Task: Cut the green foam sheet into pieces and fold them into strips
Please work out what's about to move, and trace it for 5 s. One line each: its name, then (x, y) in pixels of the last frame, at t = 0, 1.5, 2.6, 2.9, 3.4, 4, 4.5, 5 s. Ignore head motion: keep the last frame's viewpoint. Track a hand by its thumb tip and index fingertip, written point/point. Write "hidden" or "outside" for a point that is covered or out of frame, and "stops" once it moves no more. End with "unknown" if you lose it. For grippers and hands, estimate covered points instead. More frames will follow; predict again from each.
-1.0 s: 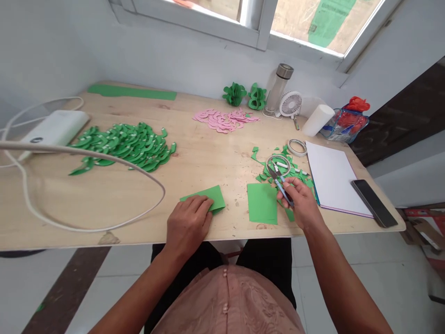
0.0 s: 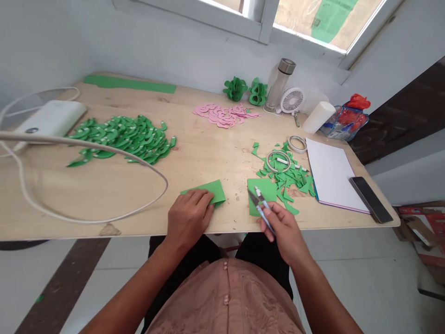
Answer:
blue-handled snips: (261, 208) (233, 213) (236, 226) stops
green foam piece: (207, 194) (207, 195) (210, 206) (211, 206) (211, 206) (212, 206) stops
left hand: (210, 201)/(213, 198) (211, 205)/(217, 197) (213, 217)/(221, 207) (214, 217)/(222, 206) (216, 219)/(223, 207) stops
right hand: (263, 206)/(259, 210) (230, 211)/(228, 219) (233, 227)/(230, 232) (231, 227)/(229, 231) (231, 226)/(228, 230) (233, 226)/(229, 232) (236, 226)/(232, 232) (232, 224)/(230, 230)

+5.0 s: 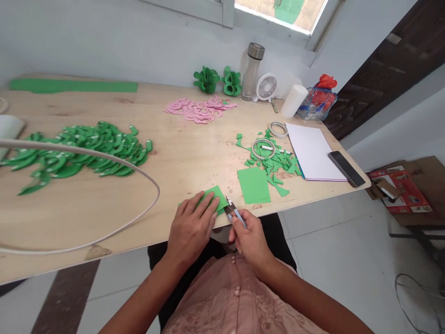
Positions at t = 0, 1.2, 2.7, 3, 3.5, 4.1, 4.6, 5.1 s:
blue-handled snips: (234, 213) (234, 207) (232, 202) (232, 199) (230, 198) (273, 177) (276, 152) (274, 154)
right hand: (230, 214)/(229, 220) (231, 208)/(229, 214) (228, 204)/(228, 209) (228, 202)/(226, 206) (226, 200)/(226, 205) (271, 180)/(268, 180) (276, 156)/(277, 151) (279, 154)/(275, 157)

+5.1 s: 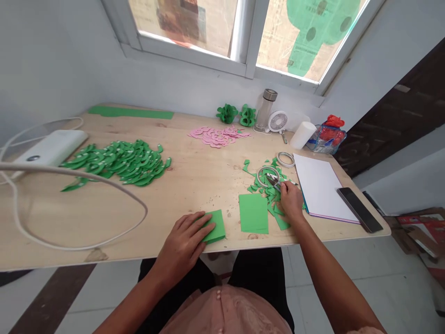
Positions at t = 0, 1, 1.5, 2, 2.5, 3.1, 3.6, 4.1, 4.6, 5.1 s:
green foam piece: (211, 226) (208, 229) (208, 229) (204, 243) (206, 178) (210, 166) (212, 167) (210, 163) (212, 182) (210, 189)
left hand: (203, 238)/(216, 227) (204, 233)/(214, 224) (208, 243)/(214, 230) (200, 256)/(212, 243) (197, 186)/(207, 179) (205, 174)/(209, 174) (206, 175)/(208, 175) (200, 173)/(204, 173) (201, 187)/(202, 192) (244, 211)/(249, 199)
right hand: (283, 184)/(279, 187) (229, 246)/(221, 239) (233, 242)/(226, 232) (225, 255)/(215, 246) (233, 254)/(226, 238) (256, 237)/(253, 222) (264, 231)/(261, 218) (261, 231)/(257, 221) (264, 232)/(260, 220) (263, 226)/(261, 213)

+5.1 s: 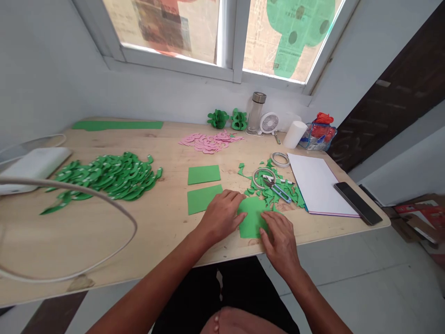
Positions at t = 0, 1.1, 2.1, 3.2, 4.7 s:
folded green foam sheet: (254, 218) (241, 215) (209, 217) (206, 219) (213, 222)
folded green foam sheet: hidden (261, 206) (255, 218) (253, 220) (270, 235)
left hand: (243, 216)/(246, 203) (227, 213)/(226, 200) (209, 210)/(209, 208) (212, 215)/(209, 217) (213, 218)/(213, 222)
right hand: (264, 229)/(260, 216) (257, 220)/(253, 228) (264, 218)/(263, 216) (261, 214)/(264, 203) (274, 209)/(275, 188)

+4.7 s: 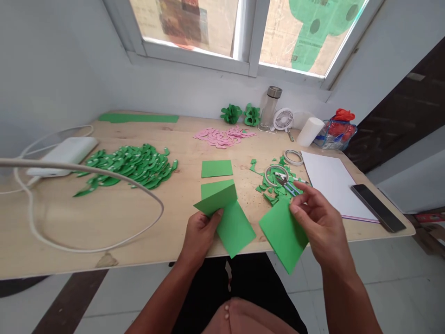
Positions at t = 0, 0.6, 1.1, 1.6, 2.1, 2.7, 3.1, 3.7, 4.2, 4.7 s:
folded green foam sheet: (226, 215) (237, 224) (229, 226) (242, 234) (231, 221) (231, 221) (236, 219) (243, 217) (244, 219) (244, 222)
folded green foam sheet: (284, 233) (242, 246) (238, 236) hidden hidden hidden hidden hidden hidden hidden
left hand: (227, 211)/(226, 215) (235, 218)/(235, 208) (225, 211)/(224, 203) (231, 234)/(234, 215) (222, 222)/(217, 201) (218, 223)/(215, 200) (215, 226)/(208, 201) (241, 239)/(240, 218) stops
right hand: (291, 206)/(291, 185) (252, 213)/(248, 192) (259, 212)/(251, 207) (249, 230)/(250, 207) (248, 217)/(248, 200) (248, 226)/(246, 203) (251, 223)/(252, 198) (245, 225)/(248, 203) (251, 220)/(245, 210) (251, 218)/(243, 214)

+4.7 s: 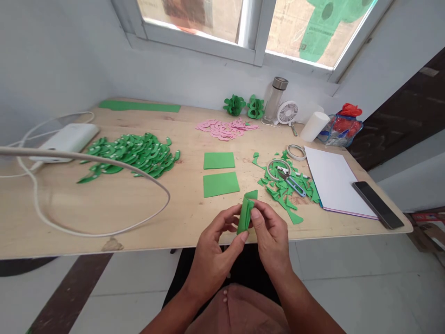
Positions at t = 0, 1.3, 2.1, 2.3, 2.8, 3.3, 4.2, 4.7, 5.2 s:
blue-handled snips: (293, 184) (293, 184) (293, 184) (293, 184) (293, 184) (293, 184) (291, 180) (301, 207) (261, 267)
folded green foam sheet: (246, 212) (240, 222) (240, 225) (242, 223) (244, 219) (234, 217) stops
left hand: (244, 232)/(243, 207) (207, 226)/(203, 235) (212, 244)/(218, 229) (214, 246)/(219, 226) (248, 242)/(242, 203) (242, 227)/(235, 202) (238, 214)/(230, 197) (230, 209)/(227, 194) (232, 211)/(226, 194)
right hand: (254, 210)/(245, 205) (277, 204)/(277, 214) (272, 205)/(274, 217) (271, 204)/(275, 216) (258, 203)/(261, 215) (248, 197)/(247, 206) (291, 185)/(293, 184) (302, 207)/(302, 210) (260, 261)/(261, 271)

